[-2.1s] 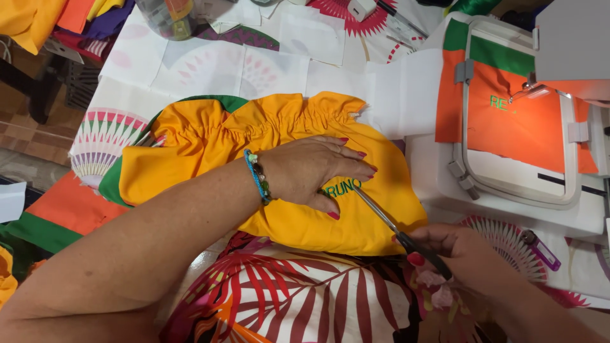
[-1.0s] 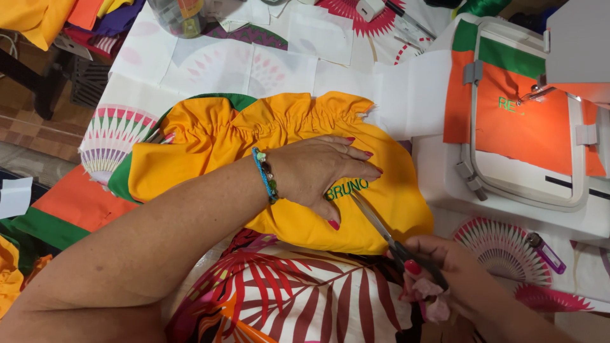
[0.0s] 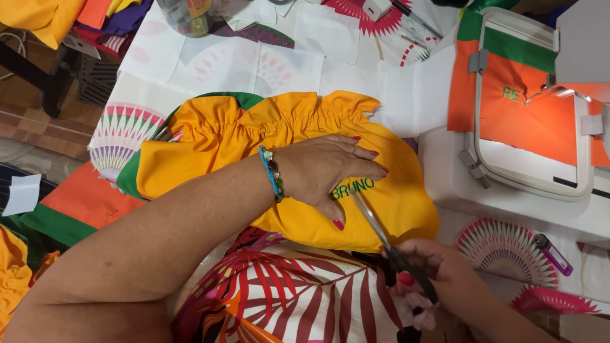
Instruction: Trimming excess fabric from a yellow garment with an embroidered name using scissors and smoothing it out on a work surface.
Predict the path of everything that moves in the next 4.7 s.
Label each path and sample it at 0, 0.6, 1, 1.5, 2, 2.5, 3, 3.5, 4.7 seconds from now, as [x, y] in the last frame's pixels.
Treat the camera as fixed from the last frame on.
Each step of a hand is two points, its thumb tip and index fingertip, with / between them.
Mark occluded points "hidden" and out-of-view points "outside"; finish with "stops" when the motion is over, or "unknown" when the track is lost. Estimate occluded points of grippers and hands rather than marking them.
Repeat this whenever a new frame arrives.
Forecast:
yellow garment embroidered BRUNO: [294, 174] [295, 175] [296, 175] [295, 175] [295, 174] [296, 175] [296, 176] [301, 180] [346, 196]
black-handled scissors: [394, 253] [392, 251] [390, 252] [389, 259] [387, 257] [382, 256] [376, 256] [504, 267] [515, 246]
left hand: [340, 227]/[383, 175] [341, 228]/[383, 176] [341, 228]/[384, 176] [339, 231]/[384, 176] [338, 232]/[384, 177] [338, 232]/[384, 177] [338, 233]/[385, 177] [342, 234]/[389, 177] [348, 225]/[361, 202]
right hand: [397, 281]/[390, 257] [401, 280]/[393, 265] [400, 287]/[388, 259] [395, 292]/[389, 269] [400, 286]/[383, 267] [386, 292]/[379, 266] [381, 278]/[374, 260] [515, 300]/[512, 261] [581, 314]/[580, 305]

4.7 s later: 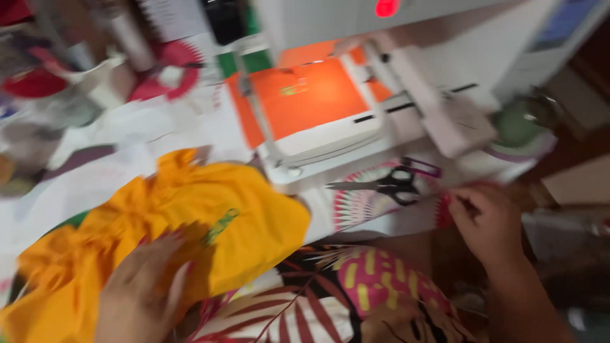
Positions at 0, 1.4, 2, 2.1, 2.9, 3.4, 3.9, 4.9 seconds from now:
yellow garment embroidered BRUNO: [167, 243] [165, 240] [156, 248] stops
purple lighter: [421, 168] [335, 222] [235, 198] [239, 198] [231, 193] [221, 204] [213, 215] [220, 201]
left hand: [188, 262]/[186, 239] [221, 248]/[219, 188] [195, 251]/[206, 169] [195, 256]/[209, 171] [189, 265]/[202, 170] [190, 264]/[200, 170] [191, 265]/[204, 171] [193, 263]/[200, 166]
right hand: [454, 199]/[452, 191] [343, 225]/[329, 205] [242, 191]/[226, 190] [244, 190]/[230, 190] [236, 184]/[237, 186] [221, 188]/[225, 187] [214, 203]/[217, 201] [222, 190]/[227, 189]

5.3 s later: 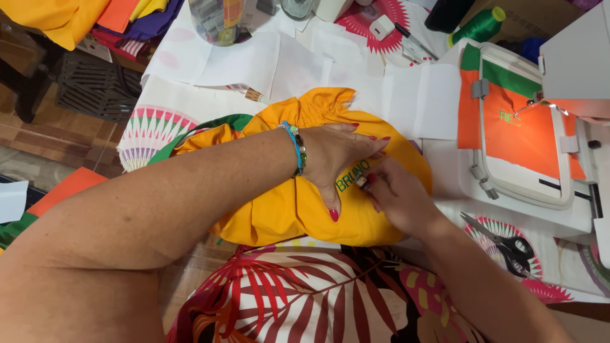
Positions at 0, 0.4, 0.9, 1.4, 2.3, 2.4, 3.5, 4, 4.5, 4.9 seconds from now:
yellow garment embroidered BRUNO: [307, 181] [308, 181] [309, 181] [306, 181] [308, 182] [308, 183] [356, 170] [337, 174] [335, 185] [323, 183]
purple lighter: [366, 184] [360, 186] [358, 188] [376, 173] [404, 196] [410, 200] [427, 202] [415, 204] [403, 219] [404, 207]
left hand: [337, 219]/[386, 140] [337, 219]/[385, 139] [337, 218]/[386, 140] [337, 217]/[383, 141] [336, 220]/[383, 143] [338, 221]/[384, 144] [375, 194]/[381, 172] [360, 198]/[375, 159] [362, 189]/[366, 141] [350, 213]/[353, 138]
right hand: [374, 178]/[366, 175] [370, 180]/[362, 179] [370, 181]/[363, 179] [382, 167]/[380, 166] [385, 199]/[393, 181] [387, 201]/[395, 191] [410, 210]/[414, 203] [401, 212]/[406, 196] [393, 230]/[393, 213] [393, 220]/[394, 204]

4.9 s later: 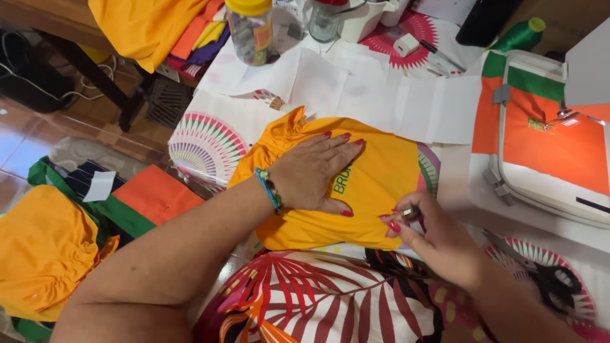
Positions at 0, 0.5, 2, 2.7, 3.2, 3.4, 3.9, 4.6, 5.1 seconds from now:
purple lighter: [409, 216] [374, 176] [372, 192] [364, 231] [361, 192] [357, 195] [356, 193] [353, 191] [355, 184]
left hand: [351, 215]/[361, 146] [349, 212]/[359, 142] [340, 219]/[353, 138] stops
right hand: [396, 228]/[400, 212] [383, 183]/[370, 158] [358, 199]/[356, 154] [348, 248]/[337, 195] [371, 195]/[357, 178] [367, 195]/[347, 184] [361, 192]/[354, 184] [357, 186]/[355, 180] [358, 179]/[359, 177]

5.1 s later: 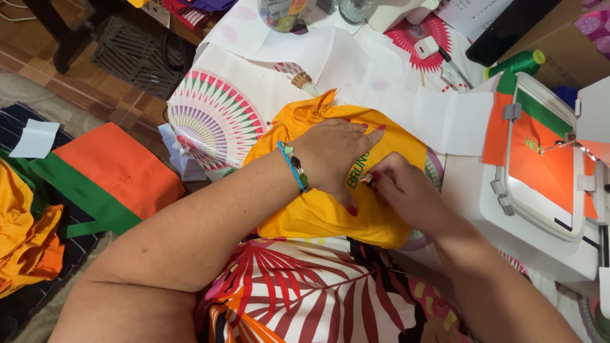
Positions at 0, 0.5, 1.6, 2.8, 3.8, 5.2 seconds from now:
yellow garment embroidered BRUNO: [340, 176] [340, 176] [339, 176] [340, 177] [352, 176] [358, 187]
purple lighter: [372, 179] [376, 165] [365, 189] [386, 176] [425, 217] [421, 231]
left hand: [354, 216]/[382, 128] [355, 217]/[380, 128] [355, 216]/[381, 126] [358, 214]/[382, 126] [366, 192]/[354, 137] [358, 209]/[336, 161]
right hand: [378, 175]/[376, 172] [381, 160]/[383, 162] [371, 184]/[367, 182] [384, 182]/[388, 165] [407, 219]/[419, 229] [406, 235]/[410, 231]

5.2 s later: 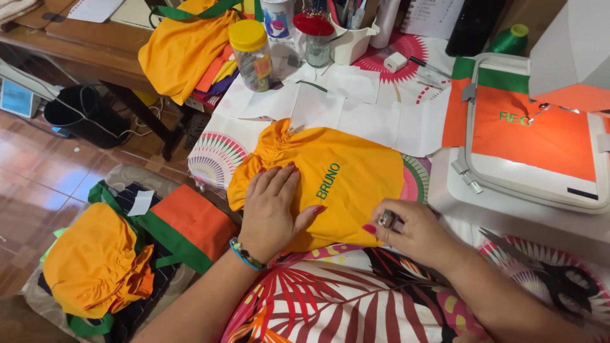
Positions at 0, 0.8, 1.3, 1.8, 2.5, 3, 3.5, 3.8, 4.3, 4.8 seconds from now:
yellow garment embroidered BRUNO: [319, 189] [325, 194] [336, 205] [249, 133] [288, 151] stops
purple lighter: [388, 220] [342, 145] [372, 148] [362, 146] [328, 159] [325, 156] [315, 164] [312, 167] [308, 172] [307, 168]
left hand: [320, 207]/[298, 171] [296, 189]/[262, 156] [320, 194]/[322, 177] [267, 149]/[252, 131] [277, 122]/[299, 124] [265, 125]/[288, 121] stops
right hand: [374, 226]/[377, 222] [331, 146]/[329, 140] [350, 146]/[350, 138] [341, 150]/[349, 138] [328, 148]/[323, 139] [329, 154]/[315, 149] [320, 162]/[312, 155] [318, 163]/[314, 159] [312, 168]/[309, 165] [311, 164]/[308, 162]

